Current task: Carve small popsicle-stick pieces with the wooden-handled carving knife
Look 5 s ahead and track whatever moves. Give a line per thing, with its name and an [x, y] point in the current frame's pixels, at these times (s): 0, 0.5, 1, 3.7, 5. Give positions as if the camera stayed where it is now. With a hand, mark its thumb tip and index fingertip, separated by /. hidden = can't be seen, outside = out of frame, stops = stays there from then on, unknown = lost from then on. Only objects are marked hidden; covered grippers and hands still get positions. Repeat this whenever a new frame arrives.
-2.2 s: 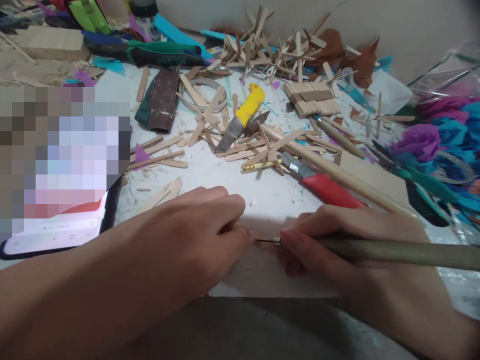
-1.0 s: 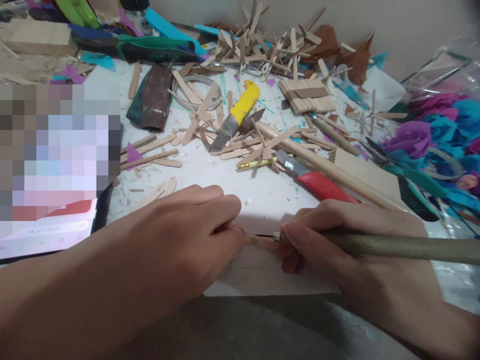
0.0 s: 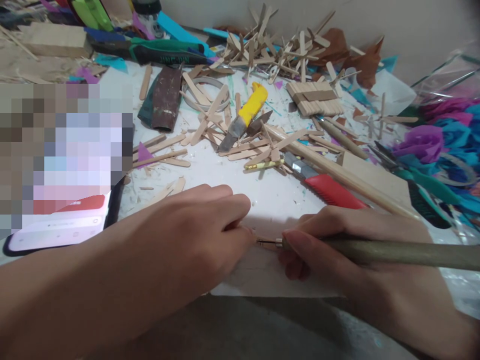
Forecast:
wooden-handled carving knife: [375, 251] [384, 259] [378, 256] [383, 227] [360, 228]
small popsicle-stick piece: [263, 244] [264, 246] [263, 245] [260, 206] [255, 211]
left hand: [224, 227]/[228, 264] [227, 238]/[232, 258] [225, 239]/[233, 258] [237, 225]/[234, 231] [260, 265]/[245, 290]
right hand: [280, 232]/[292, 266] [283, 232]/[295, 270] [284, 228]/[294, 270] [325, 206]/[300, 235] [290, 214]/[281, 213]

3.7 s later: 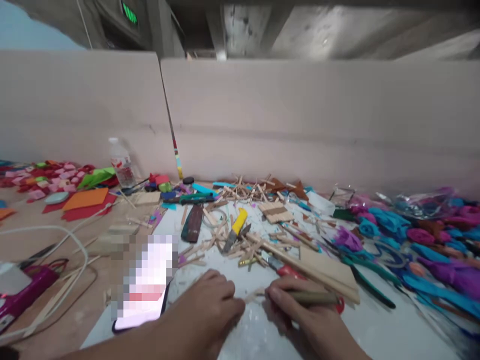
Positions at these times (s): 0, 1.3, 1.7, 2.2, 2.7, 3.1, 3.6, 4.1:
wooden-handled carving knife: [299, 297] [293, 301] [294, 303] [293, 310] [293, 316] [292, 314] [293, 316] [298, 323]
small popsicle-stick piece: [250, 297] [241, 296] [245, 324] [245, 338] [245, 339] [245, 340] [245, 340] [245, 346]
left hand: [236, 318]/[234, 324] [248, 340]/outside [251, 347]/[244, 310] [250, 358]/[251, 307] outside/[251, 305] [248, 358]/[250, 304] [248, 355]/[251, 305] outside/[249, 306]
right hand: [267, 285]/[270, 314] [259, 296]/[257, 297] [261, 300]/[258, 303] [259, 311]/[257, 315] [260, 321]/[255, 328] [258, 319]/[252, 325] [256, 322]/[252, 330] [256, 326]/[259, 335]

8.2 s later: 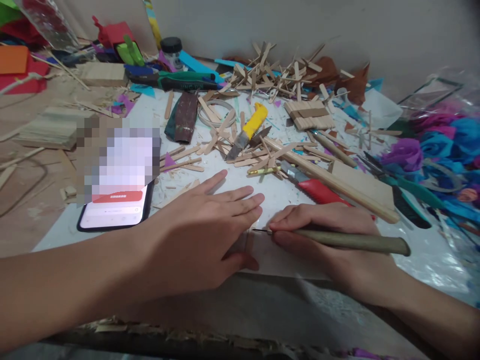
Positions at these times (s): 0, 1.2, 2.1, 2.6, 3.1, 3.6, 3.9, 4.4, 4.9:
wooden-handled carving knife: [331, 239] [329, 237] [352, 216] [352, 232] [347, 240] [346, 243] [346, 248] [350, 250] [349, 270]
small popsicle-stick piece: [248, 242] [249, 243] [265, 222] [266, 235] [260, 241] stops
left hand: [252, 253]/[263, 211] [252, 256]/[261, 211] [244, 230]/[239, 243] [241, 231]/[239, 250] [243, 240]/[244, 253] [240, 242]/[241, 258] [241, 250]/[236, 263] [237, 245]/[233, 257] [233, 242]/[226, 259]
right hand: [272, 231]/[271, 241] [270, 232]/[274, 244] [302, 210]/[302, 225] [292, 233]/[296, 236] [291, 240]/[287, 248] [291, 244]/[288, 254] [283, 246]/[287, 265] [289, 256]/[286, 253] [298, 267]/[297, 274]

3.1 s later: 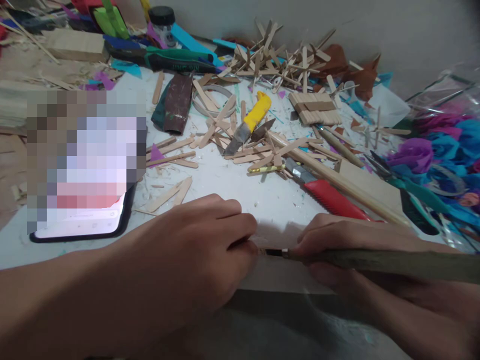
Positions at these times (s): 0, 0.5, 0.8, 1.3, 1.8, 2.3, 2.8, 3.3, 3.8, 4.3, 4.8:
wooden-handled carving knife: [375, 261] [372, 264] [377, 274] [386, 280] [389, 310] [381, 296] [373, 280] [366, 290] [373, 272] [382, 285] [382, 287]
left hand: [242, 250]/[243, 265] [238, 253]/[240, 272] [239, 260]/[234, 277] [235, 254]/[231, 269] [230, 251]/[222, 272] [216, 252]/[224, 266] [218, 254]/[224, 268] [218, 251]/[224, 268] [223, 251]/[227, 266] stops
right hand: [302, 256]/[296, 264] [301, 260]/[297, 271] [292, 264]/[297, 288] [303, 281]/[297, 273] [317, 298]/[313, 305] [314, 273]/[330, 300] [318, 262]/[324, 286] [305, 268]/[318, 313] [314, 251]/[337, 294] [319, 266]/[331, 293] [313, 266]/[333, 294]

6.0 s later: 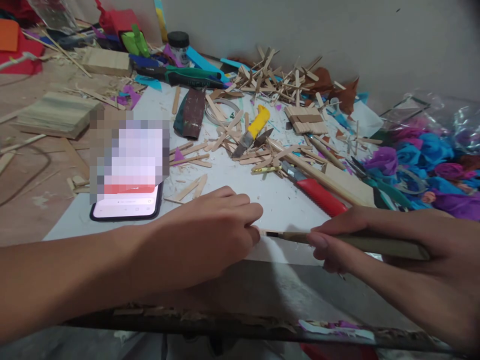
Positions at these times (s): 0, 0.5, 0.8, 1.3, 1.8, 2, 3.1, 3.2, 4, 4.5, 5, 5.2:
wooden-handled carving knife: [348, 243] [346, 244] [347, 254] [346, 244] [352, 210] [363, 204] [326, 195] [329, 196] [320, 192] [329, 199] [336, 219] [337, 205]
small popsicle-stick piece: [264, 233] [264, 233] [264, 233] [263, 233] [271, 229] [268, 214] [262, 214] stops
left hand: [237, 241]/[238, 246] [243, 242]/[238, 247] [241, 241]/[239, 247] [241, 239]/[237, 250] [257, 226]/[244, 239] [257, 215]/[245, 233] [250, 221]/[249, 234] [250, 219]/[249, 231] [251, 221]/[240, 239] [249, 224]/[247, 235] [252, 228]/[248, 231] [251, 224]/[246, 233]
right hand: [306, 232]/[316, 249] [307, 229]/[316, 250] [302, 242]/[308, 256] [307, 230]/[321, 254] [315, 214]/[331, 215] [314, 204]/[333, 213] [274, 202]/[279, 218] [273, 203]/[281, 223] [275, 197]/[276, 210] [276, 202]/[280, 218] [272, 212]/[275, 229] [276, 204]/[278, 224]

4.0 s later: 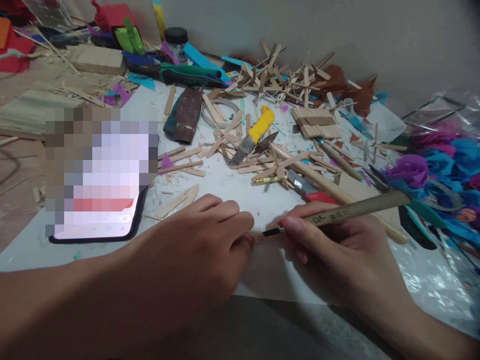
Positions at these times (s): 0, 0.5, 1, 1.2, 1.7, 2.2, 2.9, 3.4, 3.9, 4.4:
wooden-handled carving knife: [336, 215] [350, 227] [360, 254] [361, 236] [344, 225] [365, 249] [360, 246] [350, 226] [362, 251] [345, 218]
left hand: [247, 245]/[233, 267] [244, 248]/[242, 260] [248, 254]/[244, 255] [247, 249]/[242, 257] [243, 247]/[235, 261] [238, 247]/[233, 264] [242, 245]/[235, 261] [238, 253]/[233, 263] [241, 256]/[244, 259] [242, 242]/[230, 259]
right hand: [278, 217]/[279, 231] [279, 223]/[284, 245] [274, 235]/[277, 257] [278, 226]/[281, 252] [276, 218]/[283, 239] [277, 229]/[280, 254] [277, 230]/[277, 257] [284, 222]/[286, 239] [277, 234]/[275, 256] [297, 212]/[292, 229]

